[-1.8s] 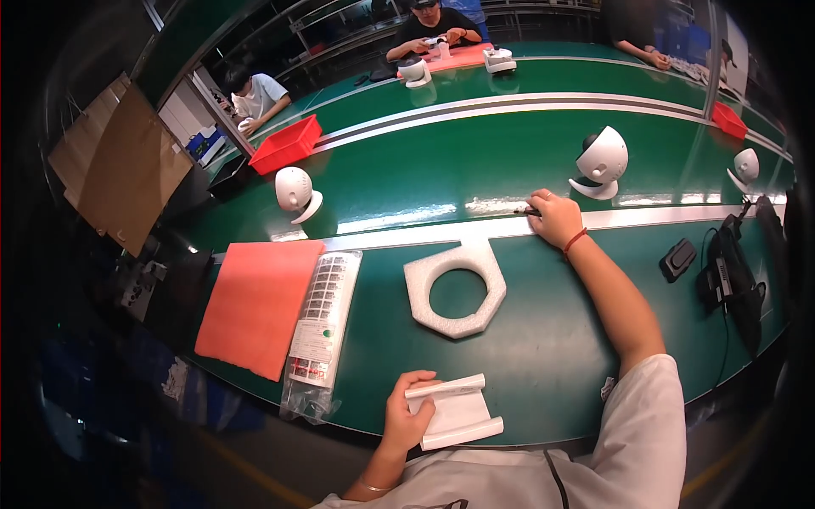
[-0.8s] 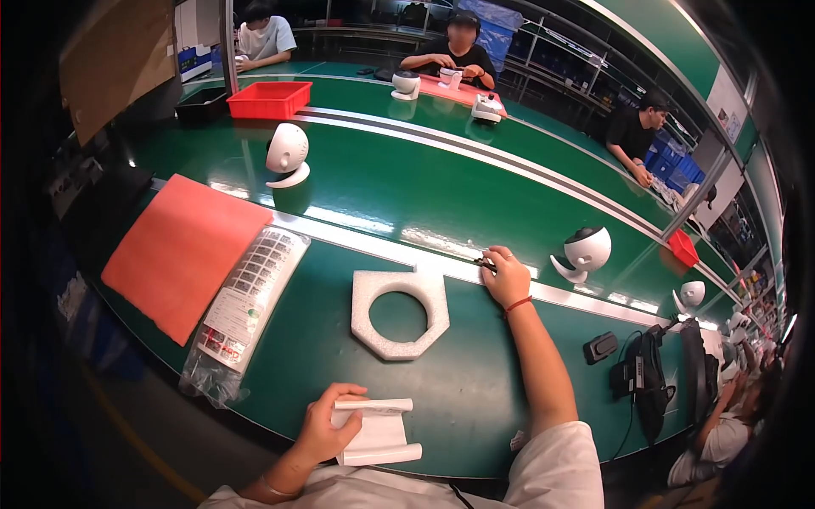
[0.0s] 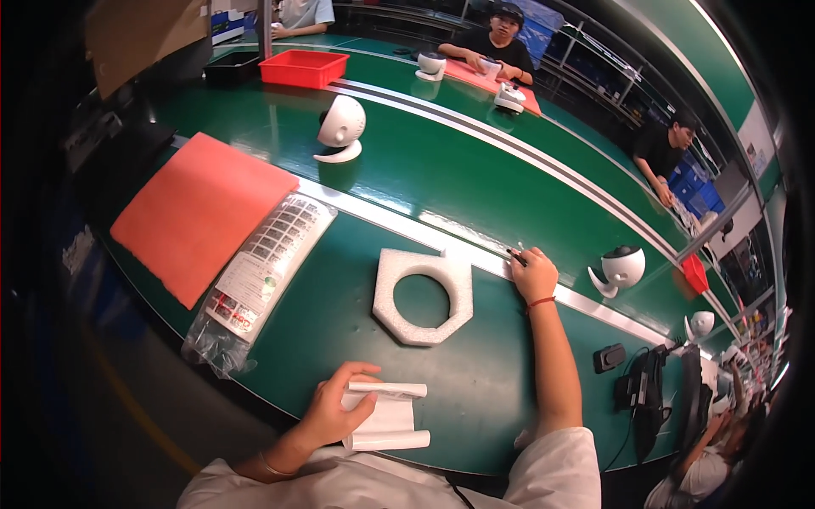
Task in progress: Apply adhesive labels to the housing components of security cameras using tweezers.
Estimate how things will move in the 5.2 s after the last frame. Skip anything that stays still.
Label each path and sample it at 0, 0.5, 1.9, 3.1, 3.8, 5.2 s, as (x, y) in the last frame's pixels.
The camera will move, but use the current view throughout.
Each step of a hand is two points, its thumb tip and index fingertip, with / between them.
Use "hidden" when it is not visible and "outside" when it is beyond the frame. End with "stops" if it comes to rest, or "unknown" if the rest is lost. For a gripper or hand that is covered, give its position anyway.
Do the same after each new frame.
curled white label backing strip: (386, 416) (382, 412) (384, 404) (385, 413) (409, 379) (426, 389)
black tweezers: (518, 257) (529, 256) (474, 215) (518, 322) (473, 399) (570, 366)
white round security camera: (341, 127) (341, 127) (341, 127) (435, 279) (436, 292) (436, 292)
left hand: (375, 396)/(373, 370) (370, 394)/(353, 349) (368, 384)/(367, 362) (375, 391)/(380, 376) (398, 349)/(400, 340) (407, 344)/(408, 337)
right hand: (513, 256)/(519, 260) (527, 252)/(532, 257) (464, 220)/(463, 210) (482, 323)/(490, 304) (428, 380)/(439, 342) (558, 356)/(522, 331)

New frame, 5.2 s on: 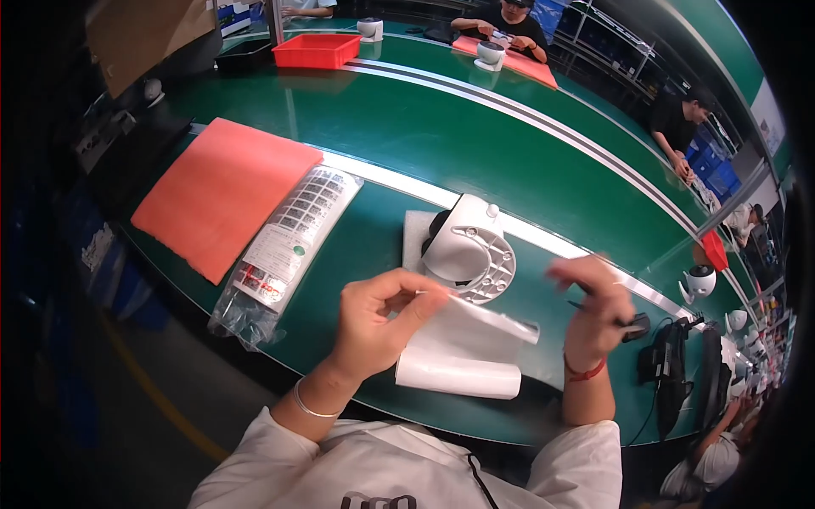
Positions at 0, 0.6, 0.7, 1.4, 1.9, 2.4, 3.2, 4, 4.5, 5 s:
curled white label backing strip: (461, 346) (465, 331) (467, 324) (455, 329) (458, 329) (426, 364) (438, 376) (439, 373) stops
black tweezers: (604, 316) (587, 296) (581, 298) (550, 319) (558, 328) (665, 341) (484, 360) (482, 354) (481, 352) (491, 343)
left hand: (441, 299)/(441, 292) (455, 291)/(453, 273) (454, 289)/(455, 272) (448, 292)/(440, 234) (436, 305)/(434, 240) (404, 340)/(413, 311) (417, 359)/(424, 320) stops
right hand: (592, 304)/(554, 282) (580, 278)/(567, 254) (566, 284)/(554, 261) (495, 322)/(501, 290) (511, 310)/(517, 297) (612, 293)/(618, 275) (466, 333)/(463, 320) (464, 321)/(458, 310) stops

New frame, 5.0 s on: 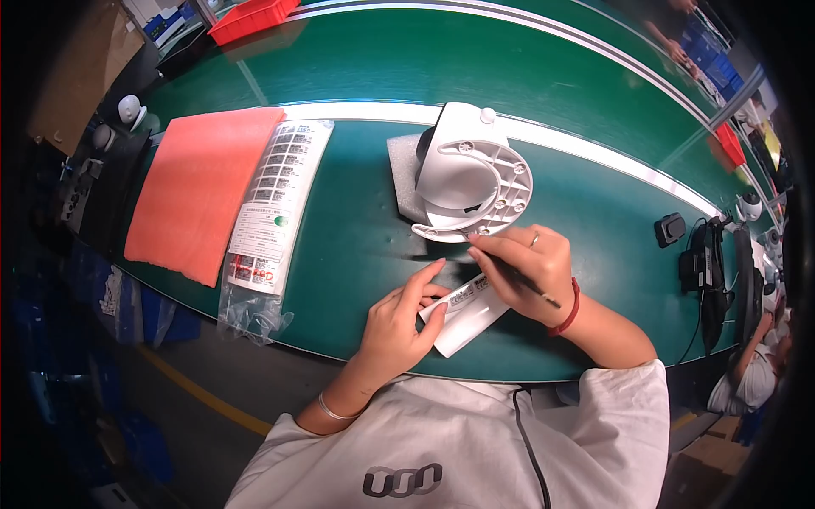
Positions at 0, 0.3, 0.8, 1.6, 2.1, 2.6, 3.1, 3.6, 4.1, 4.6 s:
black tweezers: (520, 276) (527, 255) (524, 265) (501, 274) (516, 216) (528, 154) (564, 95) (529, 117) (538, 128) (536, 129)
white round security camera: (470, 172) (470, 172) (470, 172) (470, 172) (470, 172) (469, 167) (564, 84) (557, 82) (561, 82) (576, 87)
left hand: (443, 307)/(439, 262) (443, 307)/(440, 262) (444, 307)/(442, 266) (446, 302)/(448, 271) (447, 311)/(453, 283) (449, 309)/(460, 285) (449, 309)/(457, 287) stops
right hand: (483, 254)/(476, 243) (484, 242)/(483, 230) (484, 251)/(484, 235) (478, 252)/(482, 234) (581, 170)/(546, 137) (500, 182)/(509, 158) (551, 96)/(561, 85) (537, 121)/(534, 108) (537, 132)/(539, 120) (538, 134)/(544, 128)

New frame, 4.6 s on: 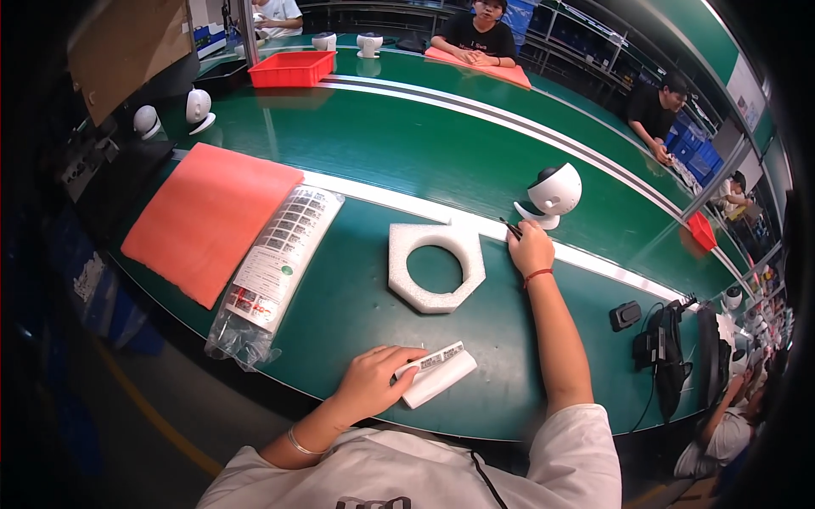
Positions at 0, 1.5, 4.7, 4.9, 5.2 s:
right hand: (513, 234)/(519, 228) (493, 228)/(504, 229) (502, 229)/(506, 227) stops

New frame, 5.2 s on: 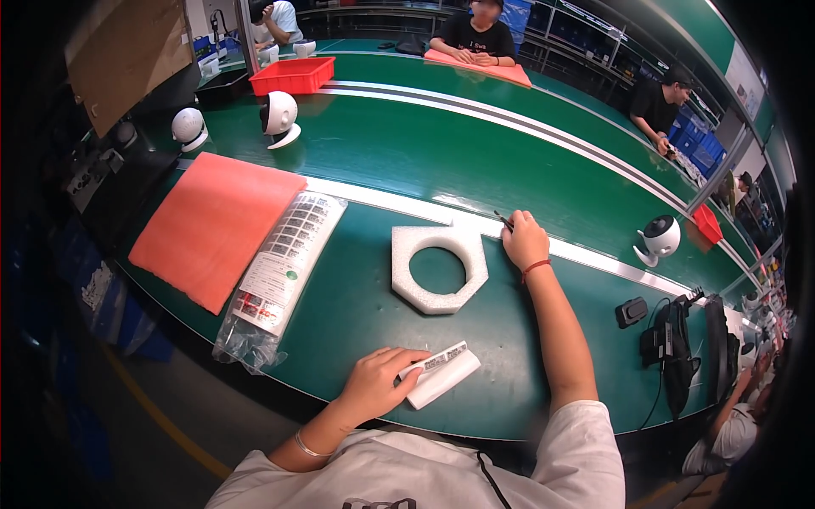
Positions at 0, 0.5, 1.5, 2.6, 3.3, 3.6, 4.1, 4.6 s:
curled white label backing strip: (441, 374) (442, 374) (414, 333) stops
left hand: (418, 369)/(426, 357) (416, 368)/(425, 354) outside (633, 475)/(662, 461) (391, 348)/(508, 191) (301, 387)/(431, 249) (598, 452)/(226, 107) (399, 232)/(190, 94)

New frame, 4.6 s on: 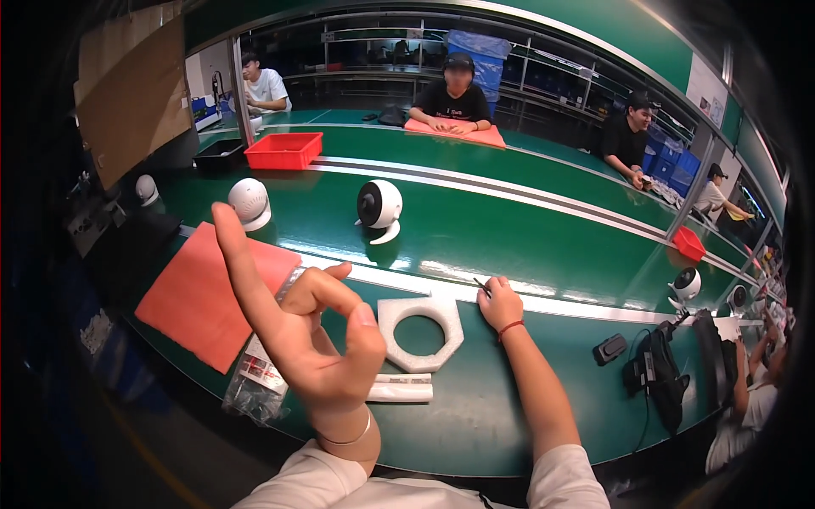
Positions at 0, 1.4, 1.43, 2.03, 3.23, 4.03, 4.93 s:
black tweezers: (485, 289) (485, 293) (486, 289) (488, 285) (490, 285) (504, 275) (527, 260)
white round security camera: (378, 207) (378, 207) (378, 207) (378, 207) (378, 207) (468, 235) (484, 229)
left hand: (367, 315)/(223, 216) outside outside outside outside outside outside
right hand: (482, 290)/(489, 288) (483, 289)/(489, 288) (482, 290)/(489, 288) (484, 289)/(491, 288) (485, 288)/(493, 287) (503, 273)/(502, 265) (533, 257)/(533, 259)

